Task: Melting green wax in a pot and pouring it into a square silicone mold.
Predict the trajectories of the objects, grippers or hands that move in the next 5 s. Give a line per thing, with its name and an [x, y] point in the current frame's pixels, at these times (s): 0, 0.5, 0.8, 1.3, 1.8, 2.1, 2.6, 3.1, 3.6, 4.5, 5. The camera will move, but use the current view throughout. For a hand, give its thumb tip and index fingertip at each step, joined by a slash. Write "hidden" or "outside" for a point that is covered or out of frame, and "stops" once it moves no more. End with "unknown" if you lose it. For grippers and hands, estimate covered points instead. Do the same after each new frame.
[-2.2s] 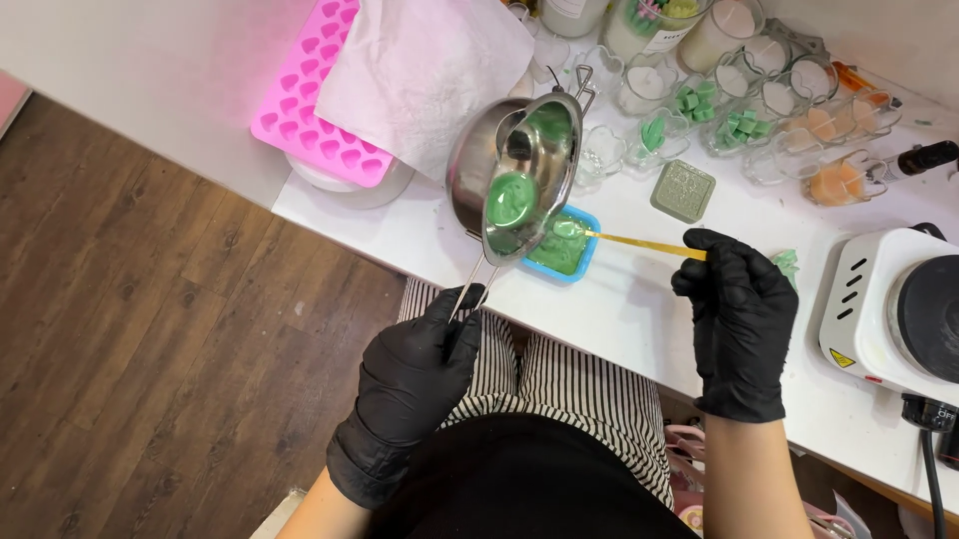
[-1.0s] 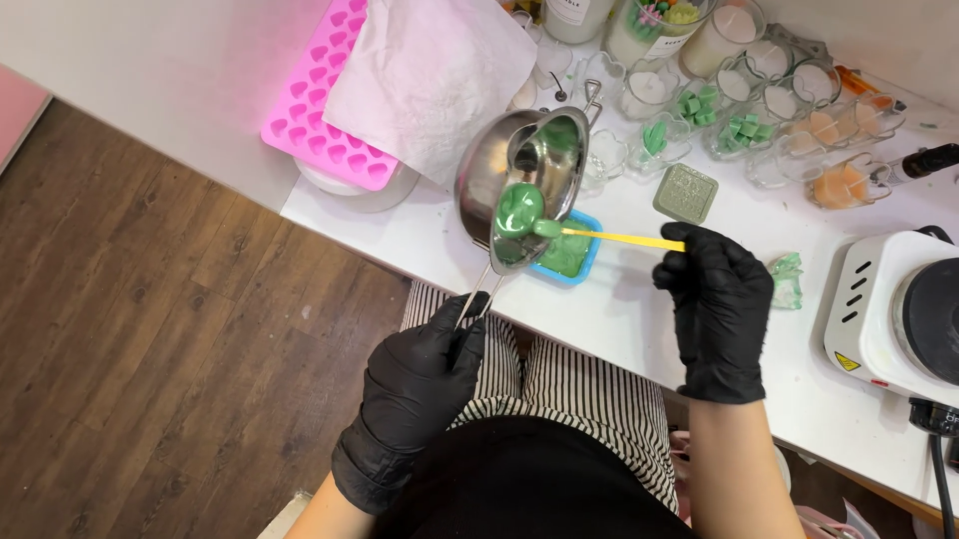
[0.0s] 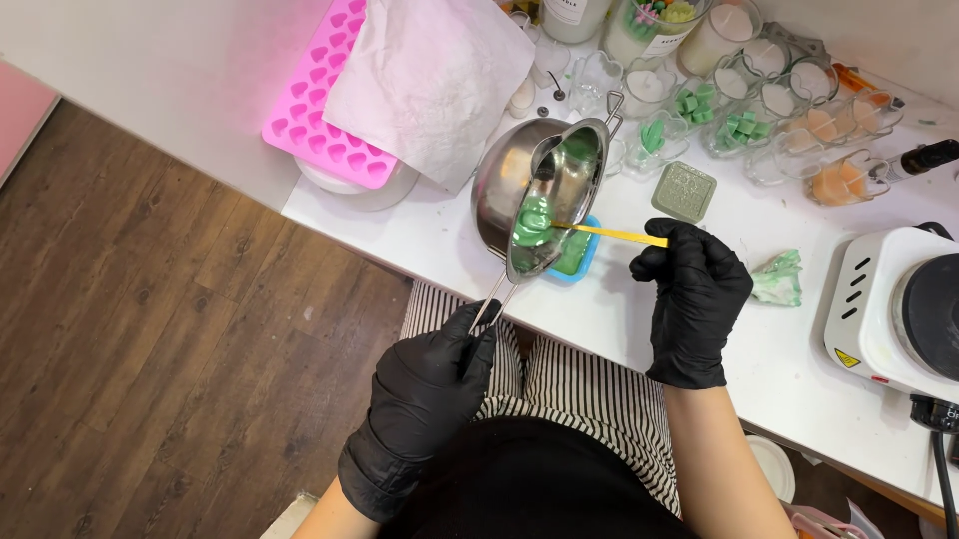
stainless steel melting pot: [539, 192] [522, 183] [529, 186] [543, 193] [522, 181] [523, 179] [537, 184] [525, 180] [533, 183] [522, 177] [535, 184]
long gold spoon: [607, 232] [642, 250] [642, 232] [609, 236] [643, 251] [639, 243] [612, 222] [640, 243] [631, 215] [646, 248] [618, 216]
right hand: [685, 232]/[665, 226] [732, 262]/[712, 255] [743, 246]/[722, 239] [680, 241]/[656, 234] [734, 264]/[710, 252] [739, 262]/[719, 247] [683, 224]/[662, 217] [731, 254]/[708, 241] [723, 232]/[708, 218] [736, 262]/[715, 247] [705, 234]/[692, 219]

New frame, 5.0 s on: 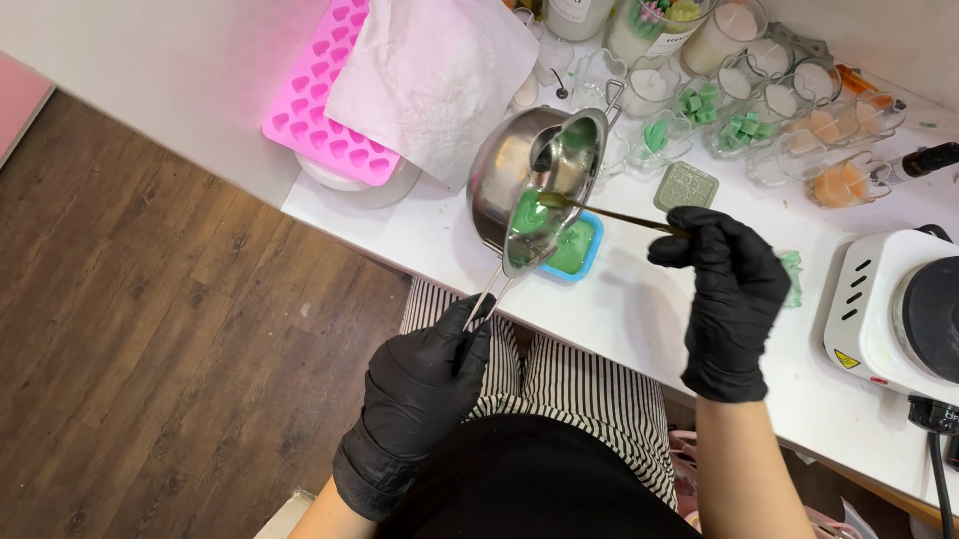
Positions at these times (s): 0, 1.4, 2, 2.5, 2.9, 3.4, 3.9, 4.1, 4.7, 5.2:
long gold spoon: [619, 216] [622, 214] [611, 236] [641, 246] [617, 220] [623, 241] [653, 255] [661, 247] [605, 236] [628, 243]
right hand: [706, 234]/[692, 219] [708, 224]/[682, 214] [693, 243]/[670, 234] [737, 250]/[721, 240] [691, 232]/[674, 216] [710, 254]/[687, 241] [752, 276]/[738, 265] [758, 259]/[736, 246] [666, 244]/[648, 233] [716, 255]/[693, 244]

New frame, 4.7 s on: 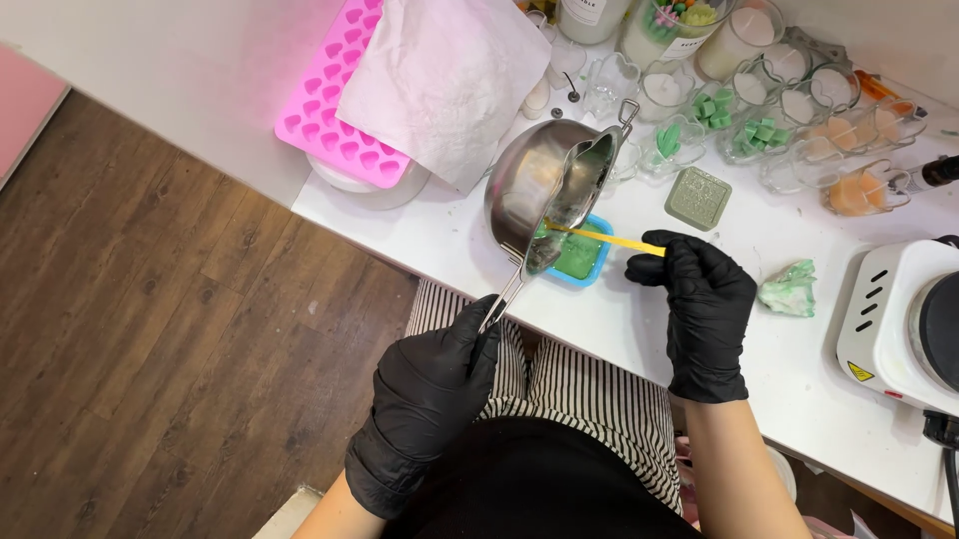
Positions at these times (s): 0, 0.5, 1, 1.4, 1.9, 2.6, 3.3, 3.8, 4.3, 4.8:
stainless steel melting pot: [553, 192] [544, 188] [521, 178] [509, 175] [505, 179] [513, 180] [504, 173] [506, 175] [514, 173] [528, 173]
long gold spoon: [614, 240] [638, 247] [674, 287] [693, 267] [689, 262] [686, 237] [675, 235] [667, 236] [685, 233] [684, 234]
left hand: [493, 343]/[494, 298] [491, 339]/[489, 290] [479, 326]/[490, 298] [472, 317]/[487, 295] [471, 315]/[489, 299] [485, 318]/[506, 301] [498, 317]/[515, 301] [502, 318]/[515, 299] [504, 330]/[515, 304] [510, 336]/[519, 306]
right hand: [677, 250]/[658, 237] [726, 261]/[704, 249] [751, 316]/[752, 298] [769, 279]/[754, 271] [798, 271]/[759, 261] [766, 262]/[740, 253] [754, 255]/[734, 243] [753, 247]/[723, 236] [766, 251]/[742, 244] [761, 251]/[739, 243]

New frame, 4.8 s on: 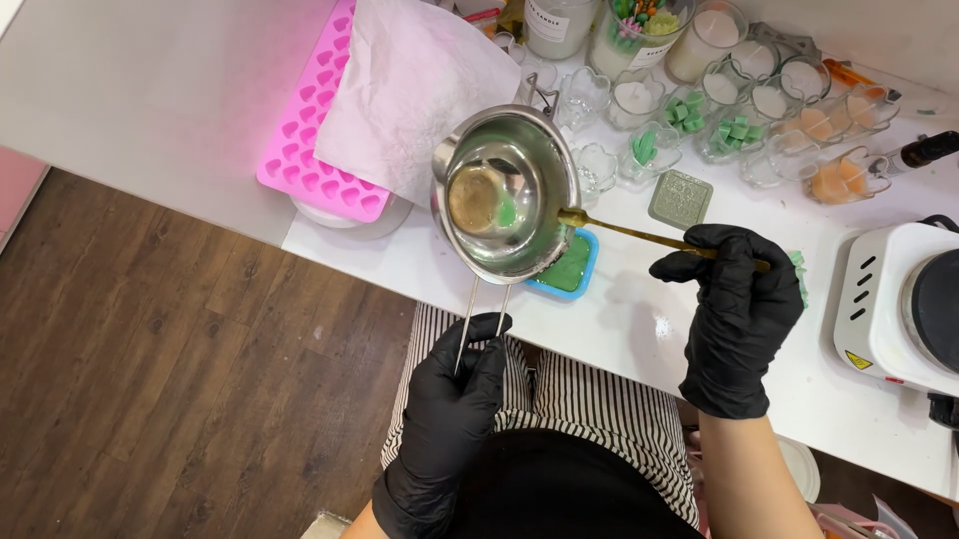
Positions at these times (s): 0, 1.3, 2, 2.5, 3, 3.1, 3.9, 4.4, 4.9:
stainless steel melting pot: [505, 193] [555, 209] [556, 203] [552, 197] [552, 209] [551, 208] [533, 193] [513, 200] [504, 191]
long gold spoon: [662, 240] [650, 218] [632, 241] [620, 259] [651, 242] [649, 245] [638, 262] [658, 253] [637, 266]
left hand: [502, 355]/[509, 324] [504, 424]/[502, 388] [426, 459]/[426, 437] [431, 435]/[429, 413] [489, 464]/[487, 431] [490, 461]/[488, 425] [493, 348]/[492, 314] [488, 356]/[491, 333] [491, 343]/[496, 320]
right hand: [738, 251]/[717, 244] [706, 232]/[693, 216] [687, 245]/[666, 236] [685, 254]/[654, 251] [712, 243]/[692, 232] [709, 247]/[690, 235] [712, 260]/[679, 256] [732, 261]/[705, 249] [706, 267]/[678, 261]

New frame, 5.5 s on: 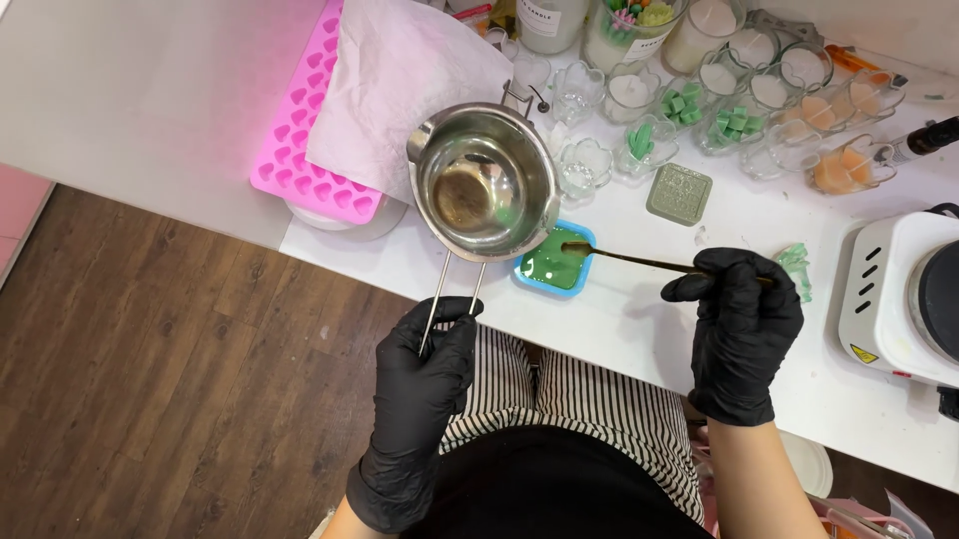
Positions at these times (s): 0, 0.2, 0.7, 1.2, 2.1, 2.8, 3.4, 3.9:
stainless steel melting pot: [485, 181] [485, 189] [479, 192] [482, 189] [481, 187] [462, 180] [455, 183] [460, 188]
long gold spoon: [665, 265] [663, 247] [639, 248] [646, 246] [646, 249] [621, 262] [636, 266] [654, 250]
left hand: [468, 328]/[479, 308] [465, 334]/[478, 315] [458, 338]/[474, 319] [461, 337]/[477, 319] [465, 335]/[480, 317] [453, 329]/[465, 309] [446, 328]/[459, 310] [441, 329]/[459, 312]
right hand: [739, 270]/[720, 264] [742, 259]/[729, 248] [716, 268]/[699, 256] [720, 265]/[702, 250] [719, 261]/[693, 248] [676, 276]/[662, 263] [690, 281]/[685, 263] [732, 259]/[707, 245]

